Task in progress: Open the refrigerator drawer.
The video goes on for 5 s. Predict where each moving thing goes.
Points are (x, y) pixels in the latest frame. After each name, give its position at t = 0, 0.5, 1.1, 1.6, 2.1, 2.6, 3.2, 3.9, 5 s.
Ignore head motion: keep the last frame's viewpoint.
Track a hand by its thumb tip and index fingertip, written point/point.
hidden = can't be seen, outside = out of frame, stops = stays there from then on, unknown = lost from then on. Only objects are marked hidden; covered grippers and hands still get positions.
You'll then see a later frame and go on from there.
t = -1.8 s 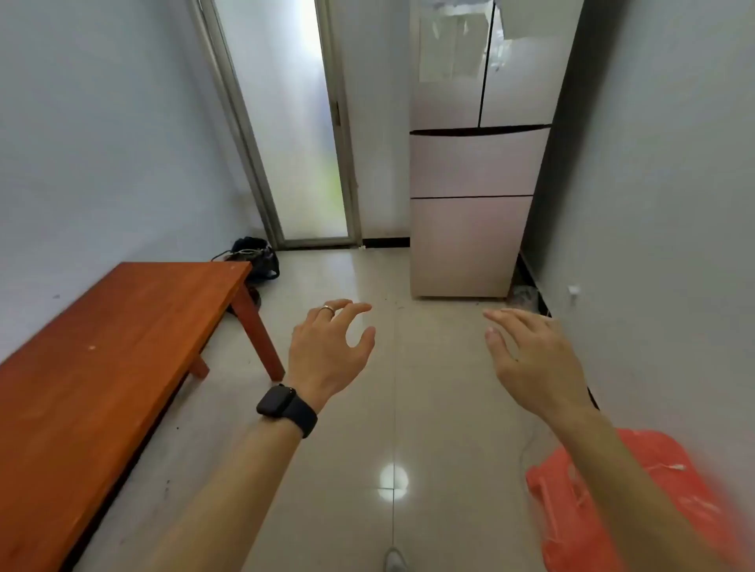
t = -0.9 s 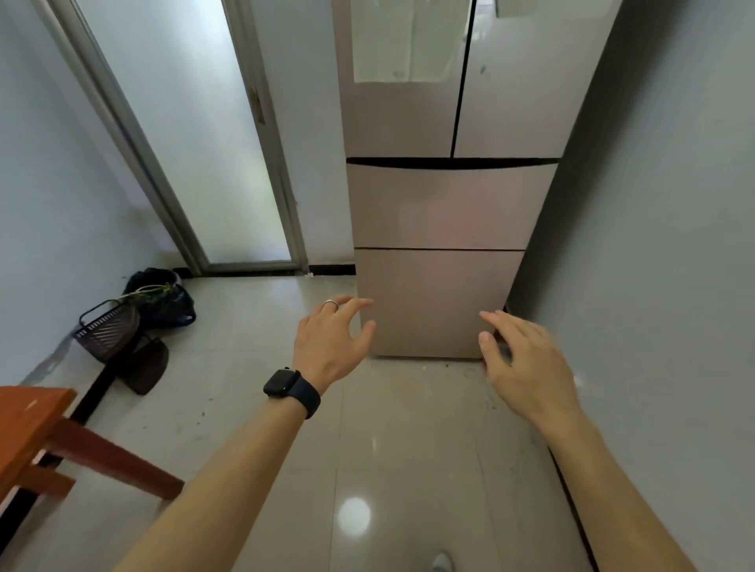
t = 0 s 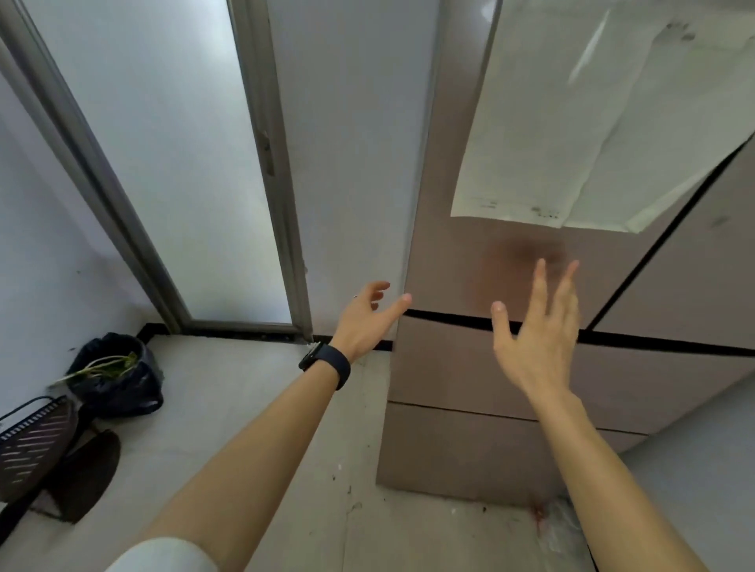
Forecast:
pinkish refrigerator compartment door with white lining: (543, 377) (544, 379) (539, 396) (534, 465) outside outside outside outside outside
clear plastic refrigerator drawer: hidden hidden hidden (597, 350) (597, 350) (597, 350) (597, 350) (597, 350) (569, 351)
left hand: (408, 295)/(390, 284) (418, 295)/(406, 302) (450, 337)/(458, 311) (583, 347)/(623, 322) (644, 355)/(686, 314) (645, 355)/(678, 311) (645, 355)/(681, 312) (604, 301)/(650, 279) (598, 302)/(644, 283)
right hand: (501, 306)/(546, 265) (487, 287)/(544, 265) (512, 348)/(534, 322) (588, 410)/(594, 404) outside outside outside (634, 414)/(636, 403) (562, 345)/(547, 340)

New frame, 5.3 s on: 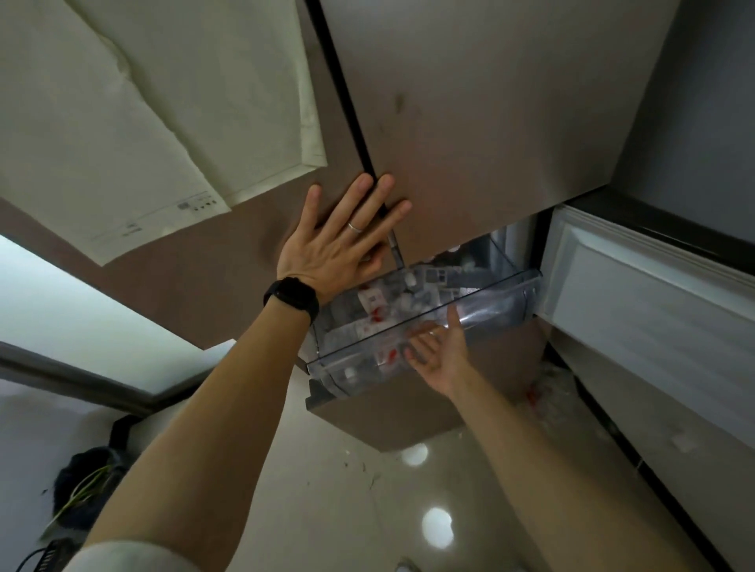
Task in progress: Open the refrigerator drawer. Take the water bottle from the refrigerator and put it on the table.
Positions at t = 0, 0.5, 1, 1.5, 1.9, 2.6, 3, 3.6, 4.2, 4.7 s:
clear plastic refrigerator drawer: (422, 324) (441, 374) (442, 379) (434, 370) (434, 370) (434, 370) (434, 370) (434, 370) (434, 370) hidden
water bottle with red label: hidden (370, 373) (370, 373) (379, 355) (382, 351) (327, 370) (327, 372) (302, 411) outside hidden
water bottle with red label: hidden (383, 402) (383, 402) (383, 402) (379, 396) (375, 364) (382, 353) (407, 382) outside hidden
left hand: (384, 240)/(404, 198) (388, 242)/(405, 199) (391, 286)/(409, 231) (399, 374)/(379, 335) (401, 369)/(385, 330) (367, 378)/(322, 346) (364, 386)/(328, 352) (349, 397)/(306, 374) outside unknown
right hand: (444, 304)/(416, 323) (443, 393)/(435, 403) (455, 421)/(457, 426) (415, 372)/(460, 363) (419, 362)/(444, 369) (383, 339)/(388, 321) (373, 367)/(400, 324) (395, 373)/(425, 320) outside unknown

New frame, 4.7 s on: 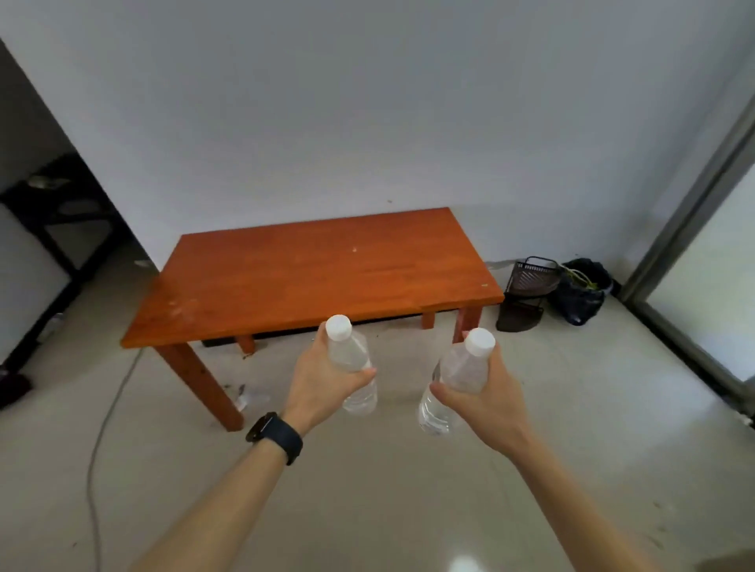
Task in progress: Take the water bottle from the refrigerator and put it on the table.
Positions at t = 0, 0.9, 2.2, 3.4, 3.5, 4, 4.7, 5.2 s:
water bottle with red label: (352, 366) (232, 256) (208, 191) (215, 207) (215, 207) (214, 208) hidden hidden
water bottle with red label: (455, 381) (298, 256) (228, 189) (233, 206) (232, 205) (230, 206) hidden hidden
left hand: (376, 370)/(349, 331) (250, 260)/(232, 244) (220, 202)/(212, 194) (222, 221)/(219, 220) (223, 221)/(220, 220) (240, 231)/(239, 231) (425, 249)/(442, 244) (642, 326)/(681, 323)
right hand: (435, 386)/(463, 346) (288, 258)/(309, 243) (229, 199)/(233, 192) (229, 220)/(243, 217) (228, 220)/(243, 216) (253, 221)/(259, 222) (437, 261)/(458, 257) (686, 420)/(738, 424)

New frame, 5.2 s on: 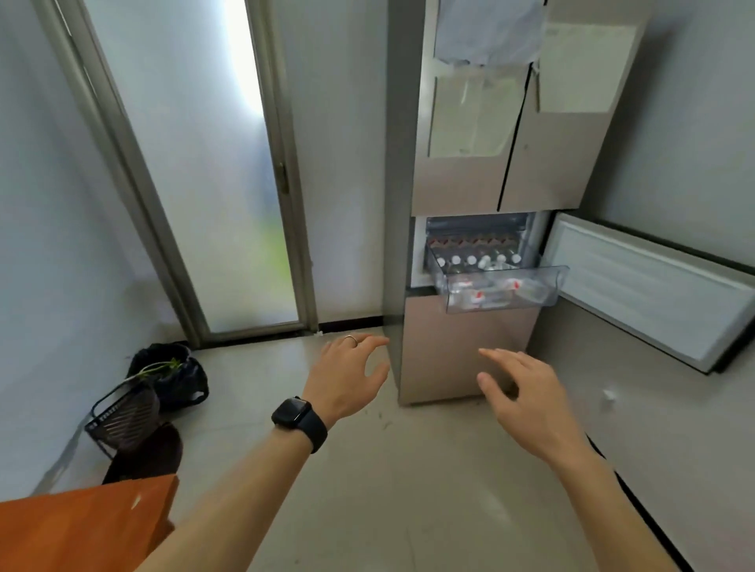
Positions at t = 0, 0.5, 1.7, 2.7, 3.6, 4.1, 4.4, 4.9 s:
water bottle with red label: hidden hidden (469, 278) (491, 259) (489, 254) (456, 226) (415, 294) outside
water bottle with red label: hidden hidden (527, 271) (519, 264) (517, 270) (494, 224) (452, 266) (379, 532)
water bottle with red label: hidden (512, 229) (512, 258) (507, 253) (507, 253) hidden hidden hidden
left hand: (387, 360)/(386, 335) (466, 261)/(466, 252) (471, 287)/(463, 293) (490, 262)/(494, 243) (502, 260)/(486, 247) (466, 224)/(446, 212) (426, 290)/(397, 276) outside
right hand: (481, 377)/(479, 351) (528, 273)/(528, 262) (492, 273)/(490, 267) (520, 246)/(521, 243) (514, 263)/(519, 256) (491, 217)/(497, 209) (451, 267)/(443, 249) (395, 559)/(356, 510)

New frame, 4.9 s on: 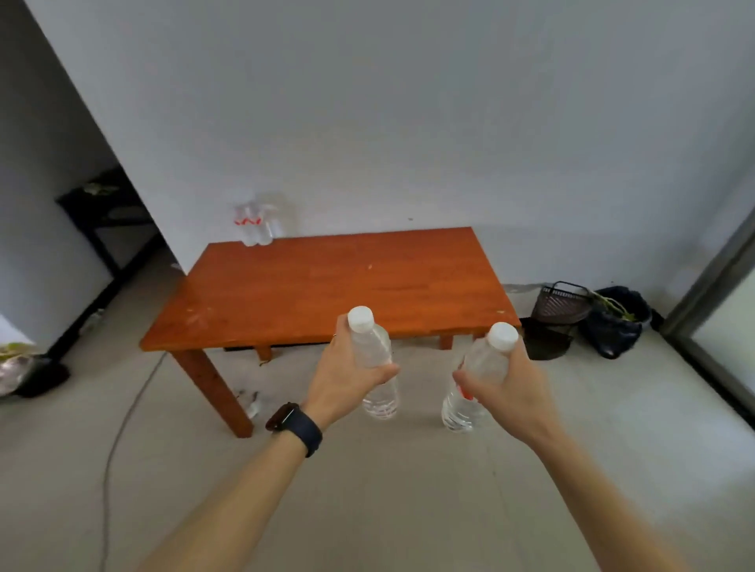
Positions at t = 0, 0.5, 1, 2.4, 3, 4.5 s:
water bottle with red label: (373, 363) (305, 336) (280, 314) (283, 242) (280, 239) (272, 221)
water bottle with red label: (478, 377) (369, 308) (319, 281) (283, 211) (288, 221) (274, 195)
left hand: (398, 366)/(366, 323) (316, 303)/(290, 284) (282, 271)/(263, 262) (269, 210)/(261, 203) (266, 198)/(265, 196) (274, 199)/(280, 194)
right hand: (461, 377)/(486, 352) (352, 304)/(372, 285) (304, 277)/(317, 272) (273, 210)/(284, 200) (277, 222)/(290, 220) (290, 202)/(293, 198)

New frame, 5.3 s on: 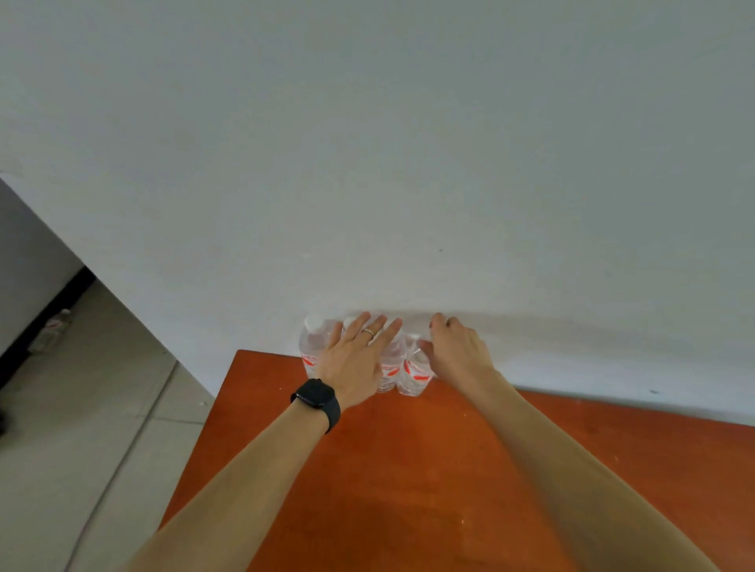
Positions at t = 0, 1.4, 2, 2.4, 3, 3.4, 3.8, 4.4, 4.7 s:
left hand: (375, 356)/(395, 310) (379, 359)/(397, 310) (509, 429)/(528, 375) outside unknown
right hand: (419, 338)/(436, 325) (430, 349)/(429, 328) (608, 499)/(612, 453) unknown

